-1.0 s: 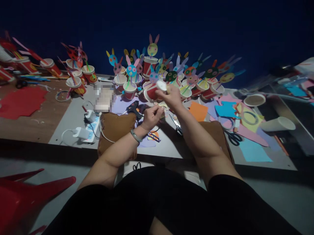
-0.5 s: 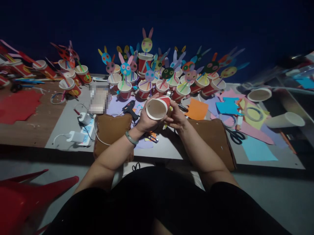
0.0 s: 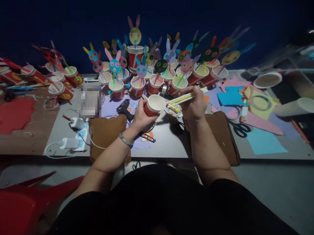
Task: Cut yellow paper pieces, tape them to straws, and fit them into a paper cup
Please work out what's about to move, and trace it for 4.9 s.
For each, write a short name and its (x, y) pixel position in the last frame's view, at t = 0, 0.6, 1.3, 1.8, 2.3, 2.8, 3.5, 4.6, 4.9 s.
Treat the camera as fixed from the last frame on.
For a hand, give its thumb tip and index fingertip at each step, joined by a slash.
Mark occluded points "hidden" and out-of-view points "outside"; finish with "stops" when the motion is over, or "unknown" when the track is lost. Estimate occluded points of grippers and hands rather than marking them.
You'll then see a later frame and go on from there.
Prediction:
red paper cup: (155, 106) (161, 113) (157, 112) (157, 112) (157, 111) (156, 111) (159, 109) (158, 109) (158, 113)
yellow straw assembly: (183, 99) (180, 102) (180, 109) (177, 112) (176, 110) (173, 108) (173, 105) (164, 101) (158, 102)
left hand: (161, 115)/(149, 102) (165, 125)/(159, 105) (163, 127)/(159, 101) (164, 126)/(159, 99) (165, 124)/(159, 101) (165, 122)/(158, 102) (164, 119)/(156, 102) (152, 103)/(152, 103) (160, 115)/(155, 103)
right hand: (197, 81)/(181, 92) (171, 104)/(173, 102) (166, 111)/(171, 109) (164, 114)/(171, 113) (164, 111)/(169, 111) (162, 111)/(170, 110) (163, 104)/(167, 103) (160, 106)/(160, 100) (156, 109)/(155, 108)

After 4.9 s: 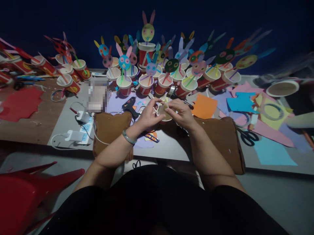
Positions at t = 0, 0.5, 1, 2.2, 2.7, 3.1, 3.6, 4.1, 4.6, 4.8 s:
yellow straw assembly: (165, 102) (163, 110) (155, 107) (157, 103) (156, 102) (153, 103) (150, 104) (152, 107) stops
left hand: (166, 115)/(162, 103) (164, 116)/(162, 111) (162, 108)/(156, 106) (161, 107)/(160, 106) (160, 105)/(157, 104) (161, 107)/(153, 107) (158, 104)/(149, 103) (159, 107)/(150, 107) (159, 105)/(148, 106) (159, 106)/(150, 107)
right hand: (163, 109)/(162, 108) (161, 112)/(165, 113) (160, 119)/(164, 94) (162, 120)/(160, 102) (160, 122)/(157, 104) (160, 123)/(157, 105) (161, 121)/(160, 104) (160, 119)/(160, 103) (161, 117)/(160, 98) (162, 114)/(162, 95)

